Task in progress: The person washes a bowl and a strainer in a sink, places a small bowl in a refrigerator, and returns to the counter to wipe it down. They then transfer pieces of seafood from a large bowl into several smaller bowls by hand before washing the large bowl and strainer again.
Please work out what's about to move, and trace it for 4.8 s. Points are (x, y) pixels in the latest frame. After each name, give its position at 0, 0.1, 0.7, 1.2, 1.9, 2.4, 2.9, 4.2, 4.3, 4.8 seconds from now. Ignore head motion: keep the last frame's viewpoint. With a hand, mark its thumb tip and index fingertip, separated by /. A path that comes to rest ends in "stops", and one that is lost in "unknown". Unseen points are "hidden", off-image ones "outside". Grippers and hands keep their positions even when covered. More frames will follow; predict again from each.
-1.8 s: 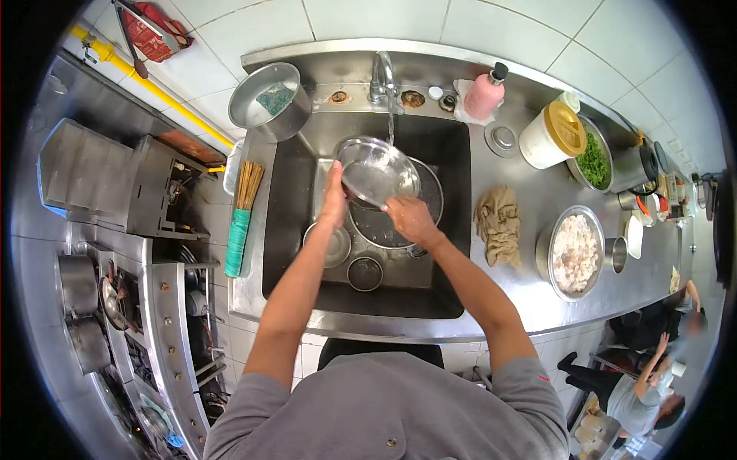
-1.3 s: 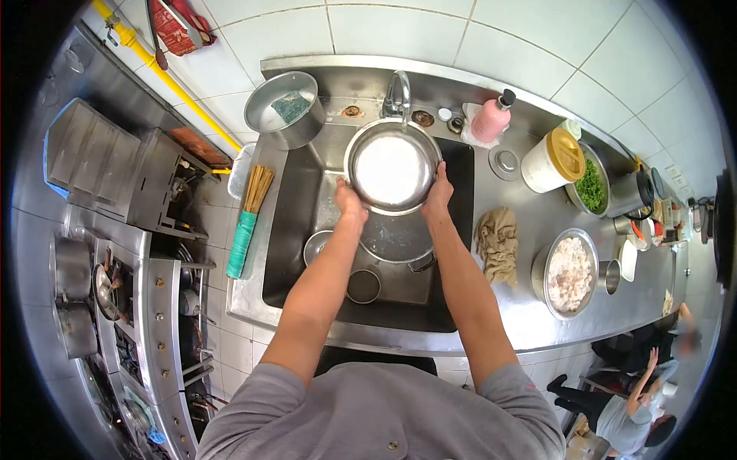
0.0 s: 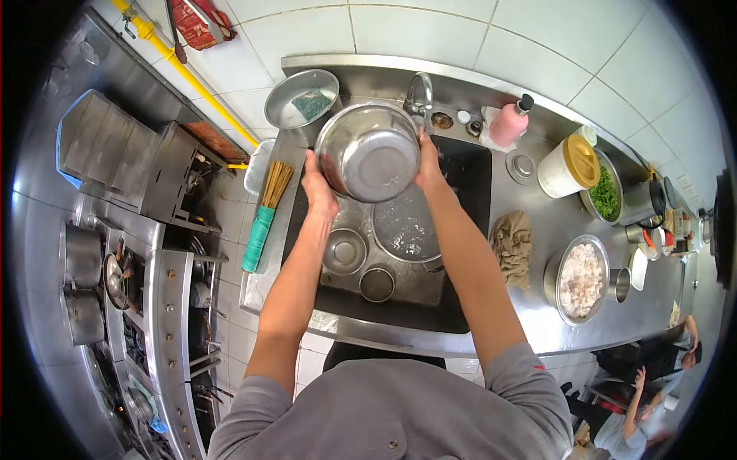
steel mixing bowl: (368, 152) (360, 159) (454, 168) (426, 187) (344, 226) (357, 210) (360, 221) (589, 422) (594, 426) (595, 454)
left hand: (306, 151)/(327, 151) (304, 157)/(316, 164) (425, 134)/(418, 144) (413, 155)/(405, 154) (314, 248)/(310, 252) (335, 245)/(331, 252) (328, 256)/(328, 258) (572, 420)/(570, 425) (580, 422)/(581, 424) (602, 438)/(606, 435)
right hand: (423, 127)/(405, 132) (400, 126)/(386, 133) (499, 158)/(501, 145) (459, 171)/(454, 180) (408, 109)/(407, 115) (461, 259)/(459, 258) (457, 302)/(456, 307) (552, 438)/(555, 437) (560, 444)/(562, 442) outside

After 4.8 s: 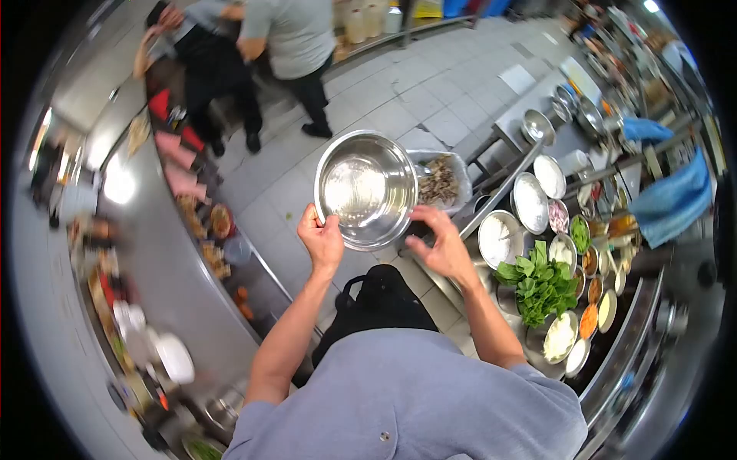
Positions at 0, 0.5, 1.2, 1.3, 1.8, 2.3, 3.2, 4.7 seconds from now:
steel mixing bowl: (366, 190) (421, 96) (477, 112) (475, 86) (619, 8) hidden hidden hidden
small steel container of white seafood: hidden (559, 114) (559, 114) (559, 114) (559, 114) (559, 114) (559, 114) (582, 56)
left hand: (333, 216)/(323, 227) (394, 97)/(388, 96) (403, 59)/(403, 60) (414, 47)/(414, 47) (425, 50)/(424, 50) unknown
right hand: (413, 242)/(412, 216) (395, 135)/(401, 128) (476, 119)/(476, 125) (479, 93)/(482, 99) (620, 14)/(622, 11) unknown

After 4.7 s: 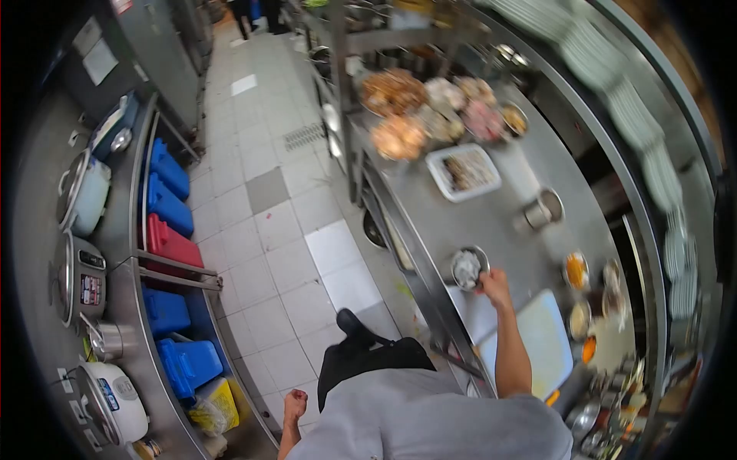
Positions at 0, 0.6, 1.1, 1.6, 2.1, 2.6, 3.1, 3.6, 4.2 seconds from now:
small steel container of white seafood: (466, 268) (304, 138) (261, 103) (287, 95) (260, 42) (261, 31) (239, 31) (228, 43) (199, 69)
gray refrigerator door: (175, 58) (175, 58) (175, 58) (175, 58) (175, 58) (163, 44) (158, 64) (170, 52) (187, 70)
left hand: (305, 393)/(304, 393) (214, 234)/(214, 237) (206, 210)/(208, 214) (171, 79)/(171, 79) (163, 27)/(162, 24) (159, 17)/(152, 20) (157, 19)/(154, 19) outside (204, 1)/(203, 6)
right hand: (481, 276)/(477, 278) (322, 140)/(320, 142) (271, 103)/(272, 106) (292, 97)/(294, 100) (266, 43)/(266, 43) (267, 31)/(267, 31) (245, 29)/(246, 30) (232, 40)/(233, 40) (201, 66)/(202, 66)

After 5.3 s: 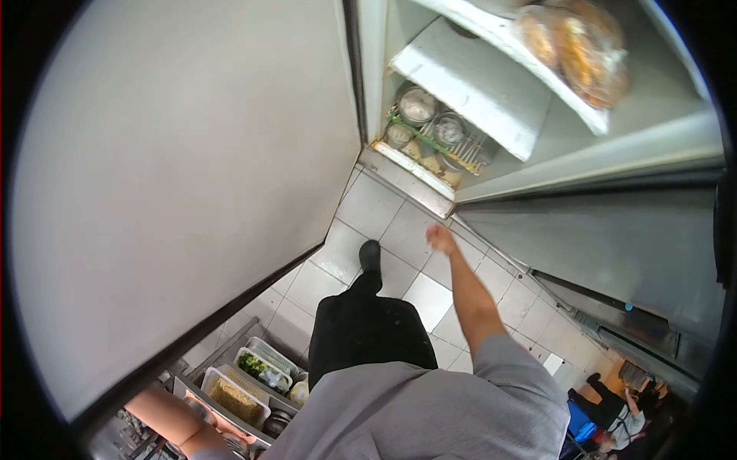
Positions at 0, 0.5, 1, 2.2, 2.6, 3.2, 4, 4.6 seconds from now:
gray refrigerator door: (190, 190) (196, 187) (566, 92) hidden hidden hidden hidden hidden
left hand: (93, 335)/(92, 323) (140, 452)/(122, 425) (237, 353)/(236, 332) (165, 248)/(169, 249) (112, 168)/(115, 171) (103, 154)/(106, 157) (73, 129)/(74, 130) (57, 157)/(60, 158)
right hand: (427, 234)/(427, 235) (459, 333)/(457, 333) (482, 252)/(476, 240) (126, 130)/(127, 130) (180, 99)/(184, 97) (128, 76)/(129, 76) (114, 83)/(116, 83) (79, 99)/(80, 99)

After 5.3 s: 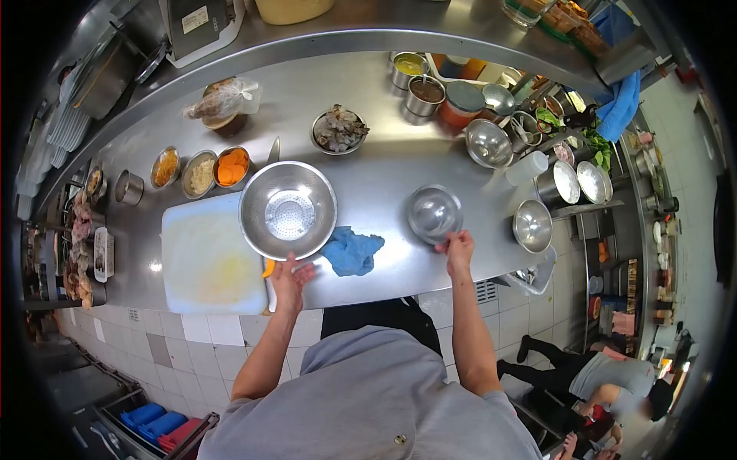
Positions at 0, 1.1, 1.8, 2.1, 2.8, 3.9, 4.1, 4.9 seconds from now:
small steel bowl: (434, 214) (472, 179) (472, 179) (472, 179) (472, 179) (472, 179) (472, 179) hidden
steel bowl of raw shrimp: (339, 130) (378, 176) (410, 205) (410, 205) (410, 205) (410, 205) (410, 205) hidden
blue cleaning cloth: (351, 251) (351, 251) (388, 262) (487, 260) (507, 249) (507, 249) (507, 249) hidden
left hand: (294, 255)/(298, 258) (371, 194)/(370, 192) (408, 272)/(410, 260) (493, 275)/(497, 270) (525, 270)/(528, 252) (613, 245)/(611, 243) (635, 214)/(632, 211) (650, 164)/(650, 162)
right hand: (447, 231)/(452, 235) (437, 400)/(434, 400) (483, 402)/(481, 400) (507, 377)/(506, 375) (552, 359)/(550, 359) (632, 232)/(631, 230) (644, 210)/(643, 208) (647, 161)/(645, 159)

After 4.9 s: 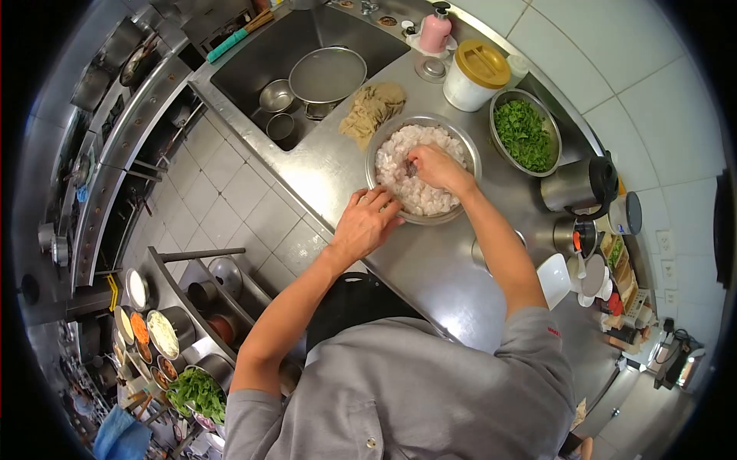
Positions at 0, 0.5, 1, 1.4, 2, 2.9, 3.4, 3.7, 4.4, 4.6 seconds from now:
small steel strainer bowl: (276, 95) (276, 95) (276, 95) (276, 95) (276, 95) (276, 95) (276, 95) (279, 100) (334, 16) (328, 16)
left hand: (399, 222)/(399, 206) (398, 219)/(392, 204) (395, 219)/(390, 206) (394, 220)/(391, 205) (257, 240)/(257, 234) (189, 263)/(189, 261) (173, 217)/(174, 217) (159, 188)/(160, 188) (273, 32)/(281, 34) (319, 25)/(325, 30)
right hand: (421, 163)/(413, 159) (418, 177)/(416, 176) (428, 175)/(426, 176) (420, 192)/(408, 185) (406, 162)/(405, 160) (354, 23)/(364, 13) (275, 82)/(281, 78) (290, 101)/(299, 92) (332, 29)/(350, 26) (327, 29)/(344, 21)

